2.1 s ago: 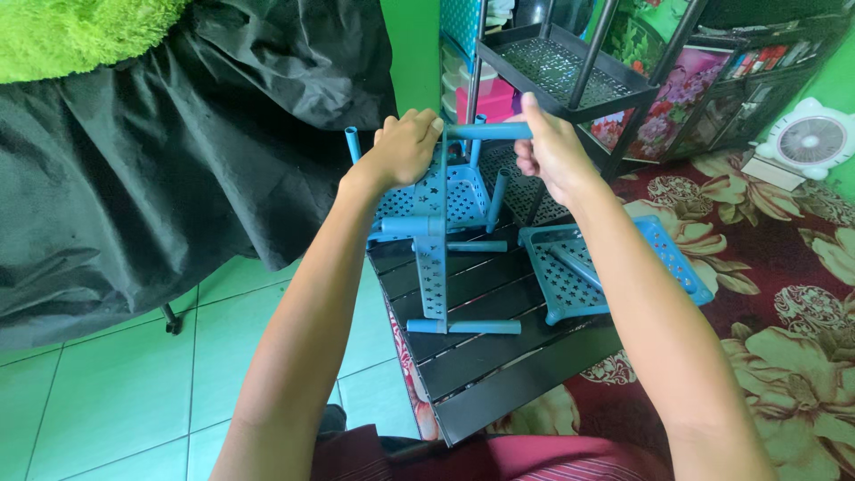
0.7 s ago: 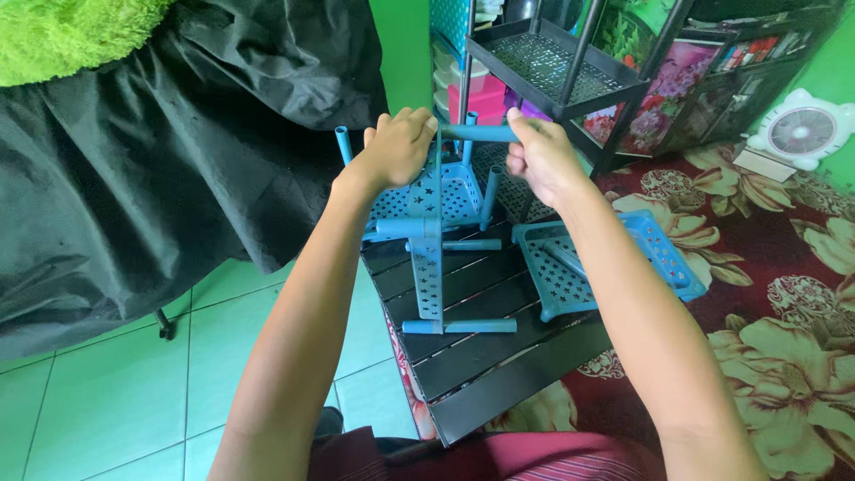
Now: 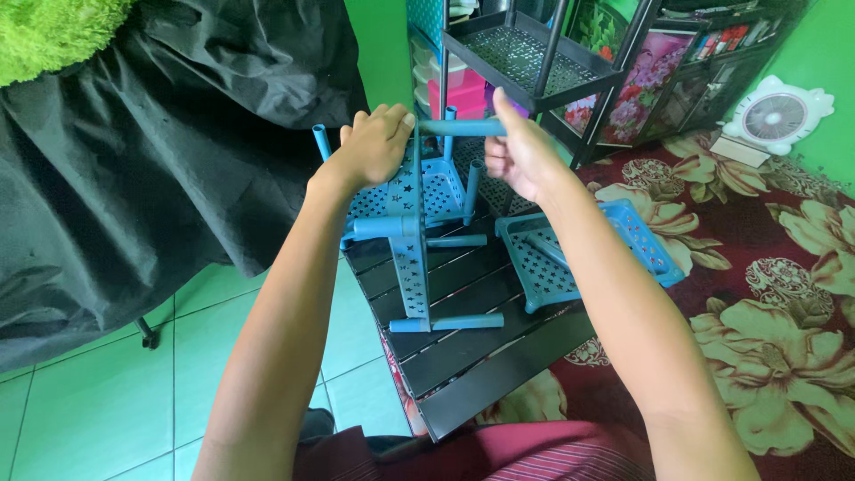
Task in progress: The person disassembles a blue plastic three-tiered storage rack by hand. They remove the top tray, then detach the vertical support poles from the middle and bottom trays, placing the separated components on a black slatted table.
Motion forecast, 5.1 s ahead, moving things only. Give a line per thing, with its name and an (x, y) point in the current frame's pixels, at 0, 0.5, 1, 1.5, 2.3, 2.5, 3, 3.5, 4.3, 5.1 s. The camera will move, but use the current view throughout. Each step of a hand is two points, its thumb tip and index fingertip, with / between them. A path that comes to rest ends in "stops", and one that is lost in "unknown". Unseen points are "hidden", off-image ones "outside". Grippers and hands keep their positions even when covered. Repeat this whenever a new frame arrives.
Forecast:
blue perforated tray with short feet: (407, 234) (409, 233) (409, 232) (409, 233) (407, 233) (405, 234) (378, 231) (382, 219) (446, 212) (436, 211)
blue plastic pole: (464, 127) (459, 127) (460, 124) (462, 129) (581, 240) (576, 250) (579, 253) stops
blue plastic pole: (457, 240) (457, 240) (457, 240) (457, 240) (457, 240) (457, 240) (486, 246) (539, 246) (570, 203) (522, 184)
blue plastic pole: (466, 322) (466, 322) (466, 322) (466, 322) (466, 322) (466, 322) (511, 308) (516, 207) (473, 85) (468, 109)
left hand: (409, 120)/(409, 127) (410, 120)/(409, 127) (410, 121)/(409, 129) (409, 121)/(408, 129) (421, 146)/(408, 121) (408, 140)/(400, 120) (346, 141)/(351, 136) (351, 165)/(371, 178) (369, 229)/(405, 254) (387, 215)/(398, 239)
right hand: (493, 100)/(491, 123) (489, 103)/(490, 120) (493, 106)/(490, 114) (488, 123)/(490, 118) (609, 242)/(608, 236) (598, 240)/(602, 230) (524, 263)/(535, 209) (526, 282)/(512, 265) (552, 214)/(525, 230) (486, 186)/(483, 205)

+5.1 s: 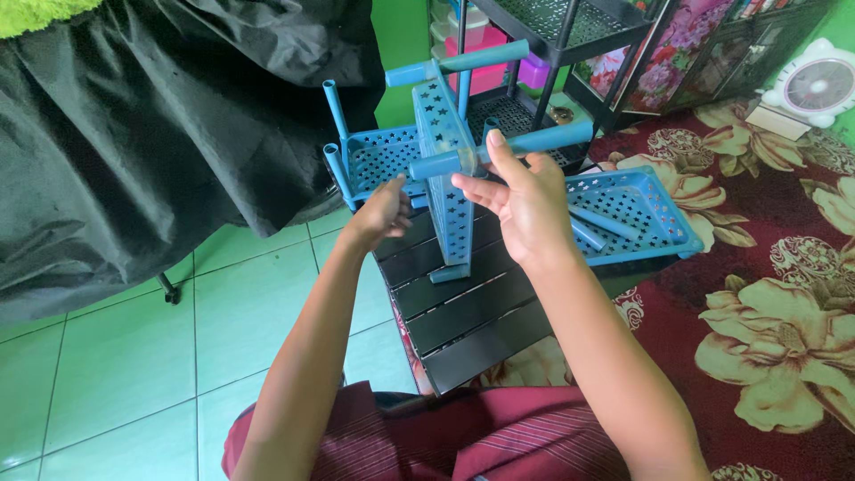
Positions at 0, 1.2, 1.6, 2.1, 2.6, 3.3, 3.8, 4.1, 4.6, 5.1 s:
blue plastic pole: (538, 140) (507, 131) (501, 133) (503, 132) (498, 134) (494, 138) (502, 140) (497, 141) (490, 144) (490, 144)
left hand: (397, 172)/(408, 198) (440, 129)/(434, 133) (431, 123)/(428, 104) (422, 116)/(429, 100) (420, 116)/(427, 94) (423, 116)/(430, 97) stops
right hand: (499, 137)/(495, 158) (562, 99)/(544, 121) (539, 103)/(531, 119) (503, 92)/(538, 139) (514, 92)/(534, 133) (503, 103)/(528, 122) (500, 100)/(538, 145) (506, 106)/(535, 150) (489, 122)/(518, 146) (479, 113)/(524, 151)

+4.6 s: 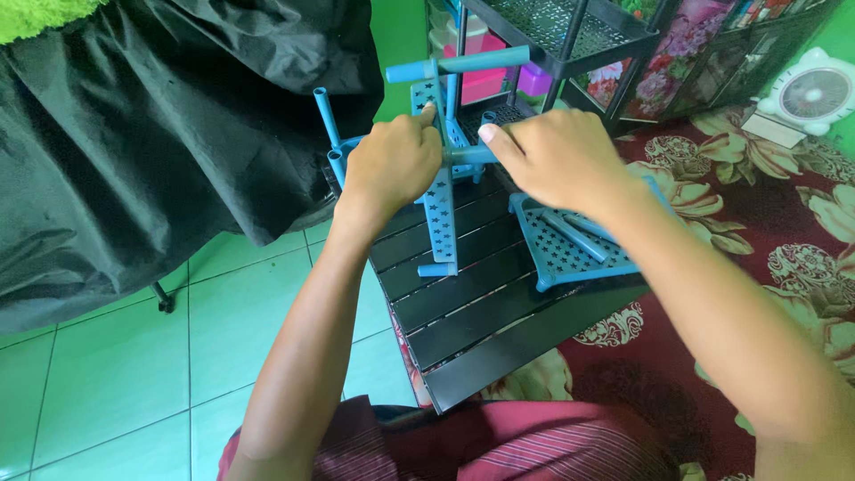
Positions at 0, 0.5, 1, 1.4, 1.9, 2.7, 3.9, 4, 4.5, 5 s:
left hand: (427, 132)/(435, 114) (426, 131)/(431, 111) (427, 133)/(433, 123) (430, 134)/(435, 135) (428, 133)/(432, 114) stops
right hand: (493, 133)/(521, 157) (483, 123)/(526, 162) (481, 124)/(530, 155) (487, 149)/(509, 140) (493, 180)/(511, 172) (481, 162)/(503, 147) (497, 170)/(508, 168) (497, 169)/(509, 168) (493, 132)/(513, 146) (497, 179)/(521, 167)

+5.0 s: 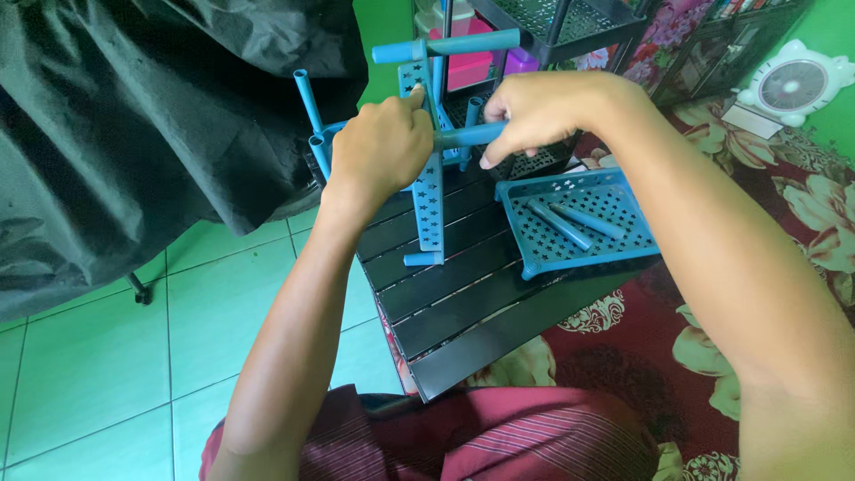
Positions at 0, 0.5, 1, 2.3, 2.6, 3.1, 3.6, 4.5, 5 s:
blue plastic pole: (488, 132) (481, 137) (487, 135) (495, 138) (494, 139) (497, 138) stops
left hand: (415, 119)/(419, 101) (411, 115)/(417, 103) (413, 119)/(416, 127) (411, 121)/(417, 114) (412, 121)/(418, 108) (417, 121)/(420, 118) (421, 120)/(419, 96) (420, 122)/(413, 100) (423, 120)/(416, 108)
right hand: (488, 166)/(513, 154) (485, 128)/(497, 130) (481, 163)/(491, 151) (528, 100)/(528, 164) (526, 116)/(532, 160) (538, 112)/(530, 133) (547, 107)/(536, 136) (545, 117)/(525, 134) (549, 113)/(527, 126)

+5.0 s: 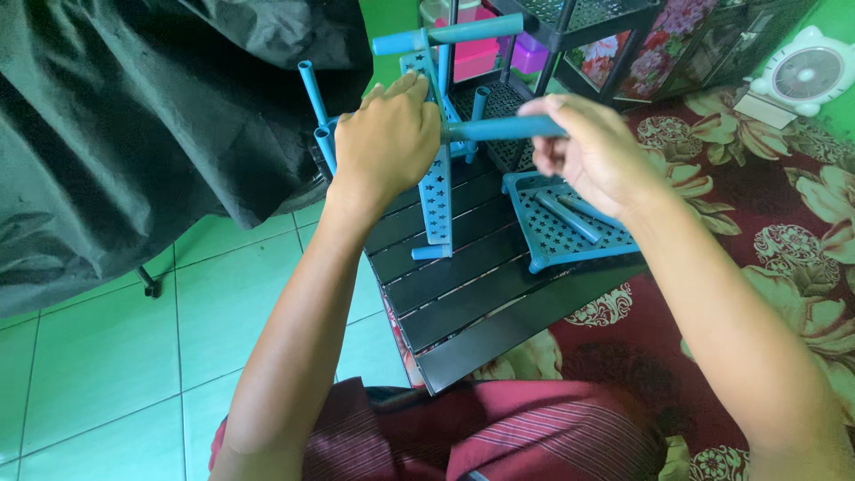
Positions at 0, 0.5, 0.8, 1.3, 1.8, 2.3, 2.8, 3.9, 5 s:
blue perforated tray with short feet: (434, 160) (436, 160) (432, 160) (433, 160) (433, 162) (433, 163) (433, 162) (417, 177) (415, 172)
blue plastic pole: (508, 128) (507, 129) (506, 122) (505, 127) (508, 125) (536, 133) (612, 194) (583, 195) (583, 195)
blue plastic pole: (476, 29) (480, 31) (476, 30) (477, 29) (479, 30) (480, 33) (473, 34) (479, 55) (476, 67)
left hand: (425, 109)/(418, 98) (426, 106)/(423, 90) (424, 107)/(420, 96) (424, 104)/(420, 96) (424, 106)/(422, 94) (421, 108)/(421, 92) (422, 106)/(423, 97) (417, 127)/(408, 137) (424, 46)/(417, 62)
right hand: (554, 102)/(531, 115) (550, 93)/(523, 116) (554, 101)/(541, 122) (546, 89)/(518, 114) (545, 108)/(532, 115) (577, 145)/(571, 129) (626, 210)/(641, 202) (544, 81)/(544, 75) (473, 31)/(498, 78)

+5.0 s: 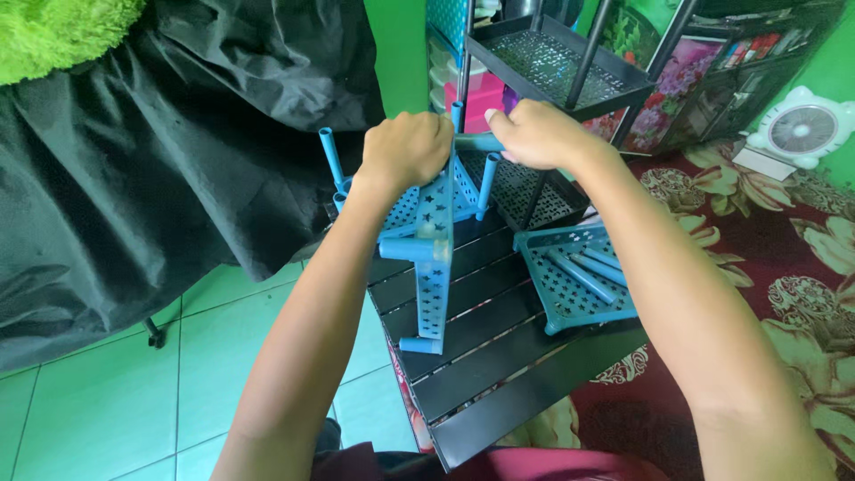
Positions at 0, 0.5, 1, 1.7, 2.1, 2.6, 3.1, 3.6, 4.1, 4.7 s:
left hand: (444, 126)/(436, 139) (438, 131)/(435, 143) (435, 133)/(431, 145) (431, 130)/(426, 143) (425, 126)/(422, 144) (429, 129)/(424, 146) stops
right hand: (489, 111)/(513, 151) (492, 109)/(518, 142) (494, 119)/(512, 145) (495, 108)/(519, 144) (491, 116)/(508, 143) (508, 107)/(520, 151) (518, 112)/(509, 155) (516, 113)/(507, 135) (521, 109)/(508, 134) (522, 113)/(523, 135)

